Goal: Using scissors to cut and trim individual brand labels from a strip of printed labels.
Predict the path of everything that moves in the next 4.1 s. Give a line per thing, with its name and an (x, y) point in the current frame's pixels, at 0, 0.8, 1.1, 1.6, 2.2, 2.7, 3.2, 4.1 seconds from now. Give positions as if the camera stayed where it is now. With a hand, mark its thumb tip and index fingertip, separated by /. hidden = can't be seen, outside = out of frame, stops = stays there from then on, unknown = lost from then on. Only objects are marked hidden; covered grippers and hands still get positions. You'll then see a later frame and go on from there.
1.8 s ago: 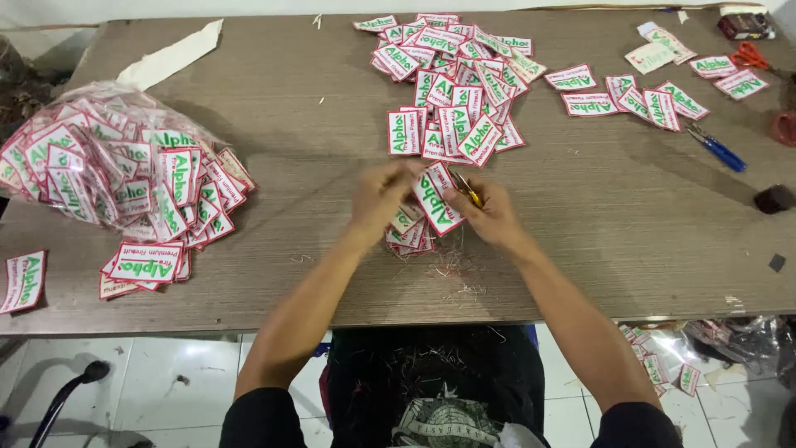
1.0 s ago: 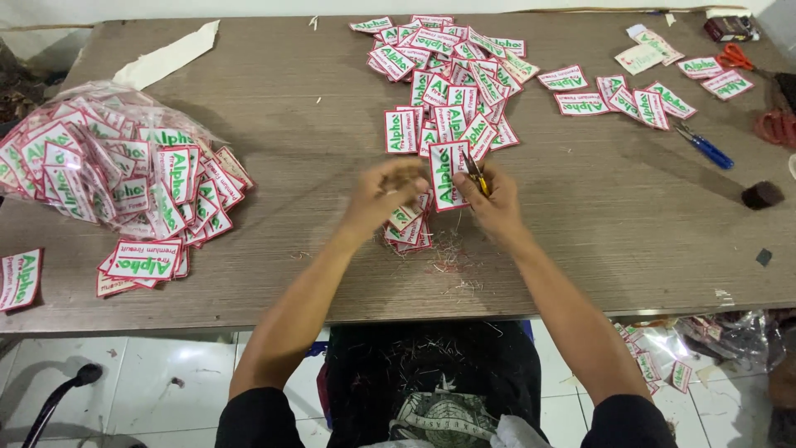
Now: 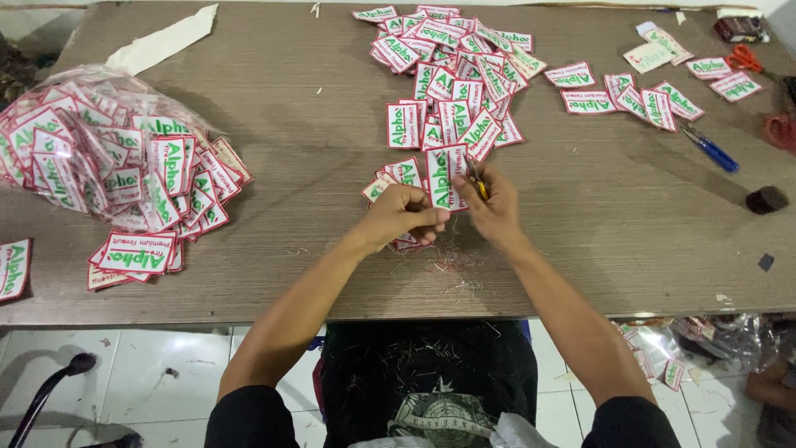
yellow-handled thread snips: (478, 180) (501, 161) (506, 157) (473, 185) (477, 189) (489, 178) (486, 183) (482, 186)
red-bordered Alpha label: (448, 177) (473, 153) (477, 150) (441, 184) (434, 179) stops
left hand: (448, 216)/(439, 223) (463, 227)/(466, 226) (453, 214)/(463, 209) (434, 190)/(429, 202) (429, 183)/(418, 204) (428, 183)/(420, 202) (430, 183)/(421, 205) (410, 161)/(426, 193)
right hand: (455, 178)/(462, 181) (478, 154)/(482, 168) (487, 154)/(490, 168) (448, 181)/(457, 189) (450, 189)/(456, 194) (462, 179)/(460, 188) (456, 182)/(456, 194) (453, 187)/(457, 195)

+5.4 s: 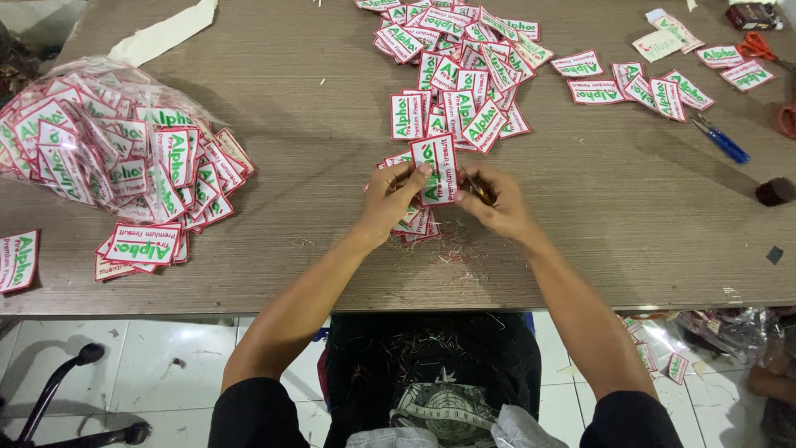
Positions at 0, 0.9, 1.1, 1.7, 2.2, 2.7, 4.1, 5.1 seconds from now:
yellow-handled thread snips: (479, 189) (492, 184) (501, 170) (494, 182) (501, 177) (502, 172) (493, 183) (487, 176)
red-bordered Alpha label: (435, 169) (445, 167) (450, 178) (457, 178) (458, 174) (461, 172) (450, 175) (430, 177)
left hand: (428, 163)/(422, 193) (436, 176)/(436, 165) (437, 188)/(443, 168) (431, 189)/(449, 174) (442, 183)/(442, 189) (444, 184)/(442, 178) (435, 181)/(434, 154) (435, 179)/(432, 163)
right hand: (456, 195)/(457, 186) (469, 177)/(462, 166) (485, 169)/(473, 161) (472, 172)/(482, 155) (475, 166)/(495, 139) (476, 160)/(486, 156) (469, 178)/(483, 165) (468, 175)/(481, 168)

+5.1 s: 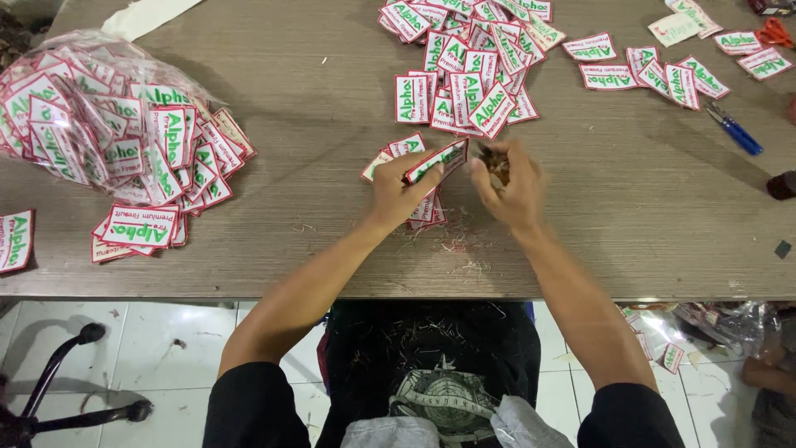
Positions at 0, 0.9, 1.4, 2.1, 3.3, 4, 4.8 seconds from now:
yellow-handled thread snips: (495, 163) (487, 153) (477, 175) (489, 173) (504, 156) (516, 148) (522, 134)
red-bordered Alpha label: (437, 163) (434, 162) (438, 184) (439, 186) (450, 163) (471, 141) (469, 148)
left hand: (441, 166)/(439, 149) (440, 166)/(440, 149) (439, 179)/(443, 172) (439, 185)/(442, 177) (432, 154)/(430, 167) (420, 145)/(429, 142) (405, 134)/(418, 142)
right hand: (475, 162)/(489, 155) (474, 156)/(489, 147) (458, 172)/(474, 163) (463, 169)/(479, 160) (473, 165)/(480, 161) (477, 145)/(487, 158) (513, 129)/(499, 156)

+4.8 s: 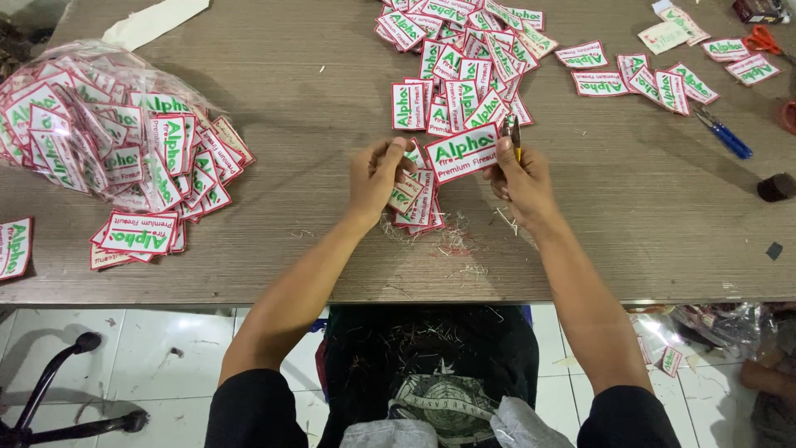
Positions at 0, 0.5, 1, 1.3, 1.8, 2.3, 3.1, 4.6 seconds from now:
yellow-handled thread snips: (515, 139) (526, 142) (501, 150) (499, 151) (482, 169) (476, 182) (485, 170) (476, 169)
red-bordered Alpha label: (464, 153) (445, 117) stops
Alpha label with beige back: (400, 192) (400, 192) (398, 190) (385, 199) (365, 194) (412, 202) (447, 158) (448, 186)
left hand: (401, 139)/(413, 148) (387, 127)/(402, 136) (384, 167)/(378, 157) (379, 182)/(380, 168) (373, 191)/(353, 157) (411, 197)/(404, 177) (422, 158)/(418, 155) (423, 163)/(426, 154)
right hand: (506, 134)/(493, 160) (501, 130)/(490, 136) (472, 147)/(476, 160) (471, 148)/(474, 158) (458, 168)/(466, 175) (445, 194)/(447, 166) (461, 166)/(465, 168) (453, 177)/(459, 183)

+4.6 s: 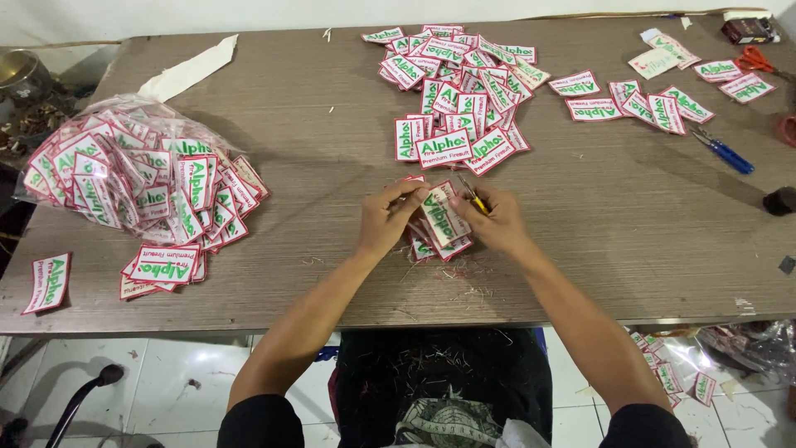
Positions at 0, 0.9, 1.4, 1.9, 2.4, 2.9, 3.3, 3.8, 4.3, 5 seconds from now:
yellow-handled thread snips: (474, 197) (457, 205) (455, 212) (454, 210) (461, 204) (471, 202) (474, 199) stops
left hand: (424, 193)/(426, 184) (424, 194)/(427, 192) (422, 195)/(426, 195) (424, 197)/(428, 195) (426, 196)/(429, 194) (437, 207)/(428, 191) (395, 180)/(402, 179) (403, 184)/(403, 182) stops
right hand: (452, 204)/(459, 210) (444, 212)/(463, 207) (439, 216)/(457, 210) (442, 216)/(456, 208) (449, 211)/(463, 211) (447, 208)/(465, 210) (454, 204)/(466, 213) stops

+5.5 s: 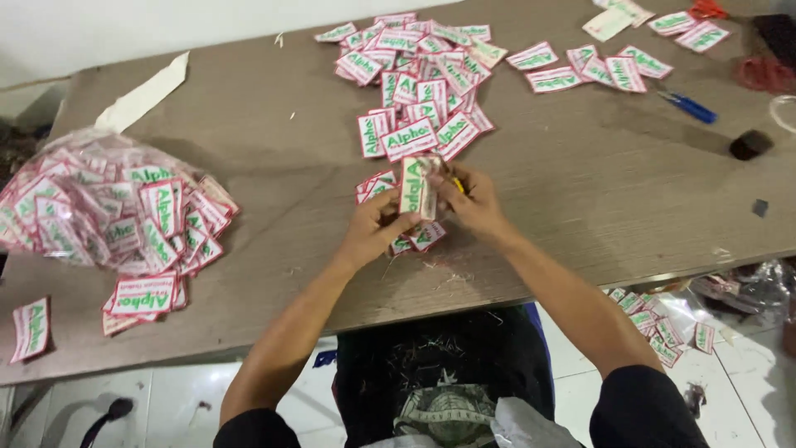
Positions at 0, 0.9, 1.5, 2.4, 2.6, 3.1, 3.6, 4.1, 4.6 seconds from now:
yellow-handled thread snips: (453, 179) (434, 182) (441, 202) (465, 182) (447, 187) (439, 191) (431, 196) (436, 203) (443, 224)
Alpha label with beige back: (420, 187) (410, 177) (412, 178) (394, 167) (392, 166) (392, 168) (394, 169) (402, 174) (401, 171)
left hand: (420, 215)/(418, 200) (406, 205)/(406, 199) (419, 208)/(416, 208) (392, 188)/(391, 178) (394, 187)/(392, 177) (395, 192)/(393, 180) stops
right hand: (430, 179)/(434, 190) (430, 190)/(440, 175) (429, 199)/(427, 182) (450, 190)/(457, 175) (433, 189)/(444, 177) (427, 193)/(437, 179) (422, 201)/(432, 190) (414, 223)/(416, 188) (431, 222)/(420, 203)

